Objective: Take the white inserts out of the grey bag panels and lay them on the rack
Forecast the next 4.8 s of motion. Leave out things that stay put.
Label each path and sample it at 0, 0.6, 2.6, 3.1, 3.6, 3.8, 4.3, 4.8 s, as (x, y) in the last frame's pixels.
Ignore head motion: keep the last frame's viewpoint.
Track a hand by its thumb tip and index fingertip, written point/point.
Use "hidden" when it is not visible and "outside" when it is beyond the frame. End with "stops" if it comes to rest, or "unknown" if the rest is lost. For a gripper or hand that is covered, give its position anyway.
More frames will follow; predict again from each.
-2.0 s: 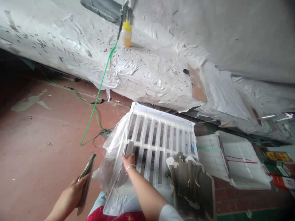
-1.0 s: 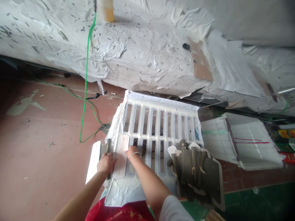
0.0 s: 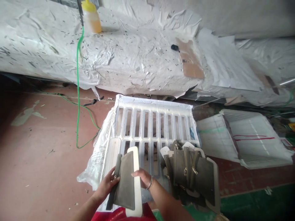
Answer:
grey bag panel with white insert: (127, 181) (133, 172) (123, 159) stops
left hand: (119, 175)/(116, 167) (122, 170)/(123, 163) (119, 152)/(117, 155) (120, 150)/(120, 145) (125, 158)/(123, 146) (125, 160)/(123, 146) (122, 160)/(119, 147) (120, 158)/(121, 147)

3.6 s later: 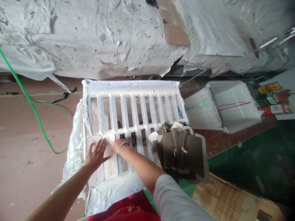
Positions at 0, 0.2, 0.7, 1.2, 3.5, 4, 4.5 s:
grey bag panel with white insert: (194, 154) (194, 154) (194, 154) (195, 154) (100, 121) (94, 112) (71, 124)
left hand: (110, 155)/(106, 142) (110, 157)/(106, 142) (108, 157)/(103, 144) (105, 156)/(104, 143) (95, 123)/(97, 123) (88, 119)/(90, 117) (44, 93)/(69, 101)

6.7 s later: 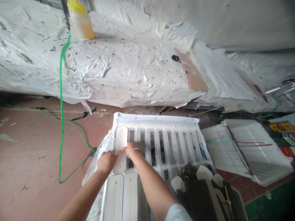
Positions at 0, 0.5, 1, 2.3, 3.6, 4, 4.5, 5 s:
grey bag panel with white insert: (199, 201) (199, 201) (199, 201) (199, 201) (136, 170) (136, 165) (145, 162) (136, 147)
left hand: (116, 155)/(113, 159) (115, 149)/(115, 142) (125, 129)/(122, 126) (112, 163)/(119, 145) (122, 153)/(123, 147) (136, 161)/(137, 162) (142, 155)/(144, 154) (135, 145)/(132, 150)

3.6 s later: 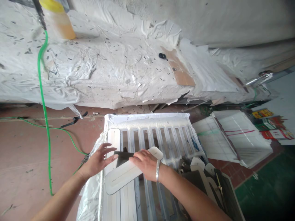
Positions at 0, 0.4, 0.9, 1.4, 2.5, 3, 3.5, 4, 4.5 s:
grey bag panel with white insert: (131, 170) (130, 165) (138, 160) (130, 147) (127, 149) (134, 149) stops
grey bag panel with white insert: (196, 183) (196, 183) (196, 183) (196, 183) (196, 183) (224, 203) (216, 210) (173, 201) (150, 162)
left hand: (115, 154)/(116, 148) (130, 161)/(131, 162) (135, 155)/(137, 153) (129, 145)/(127, 151) (123, 158)/(124, 142) unknown
right hand: (143, 171)/(130, 161) (136, 148)/(130, 142) (144, 142)/(131, 148) (134, 139)/(132, 145) unknown

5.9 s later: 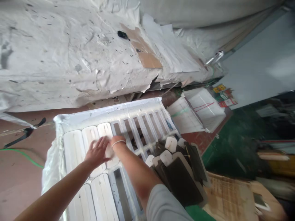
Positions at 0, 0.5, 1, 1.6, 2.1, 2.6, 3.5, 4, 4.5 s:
grey bag panel with white insert: (183, 181) (194, 178) (178, 182) (150, 188) (121, 159) (136, 151) (126, 133) (119, 138) hidden
right hand: (106, 142)/(108, 144) (163, 169)/(164, 164) unknown

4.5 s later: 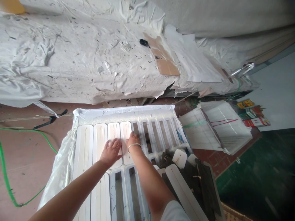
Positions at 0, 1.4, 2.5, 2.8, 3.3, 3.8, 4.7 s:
grey bag panel with white insert: (114, 138) (114, 138) (114, 138) (114, 138) (114, 138) (116, 147) (113, 142)
left hand: (120, 154)/(121, 143) (105, 162)/(108, 148) (105, 163)/(107, 147) (104, 163)/(107, 147) (106, 158)/(107, 145) (115, 125)/(112, 123) (114, 151)/(118, 139)

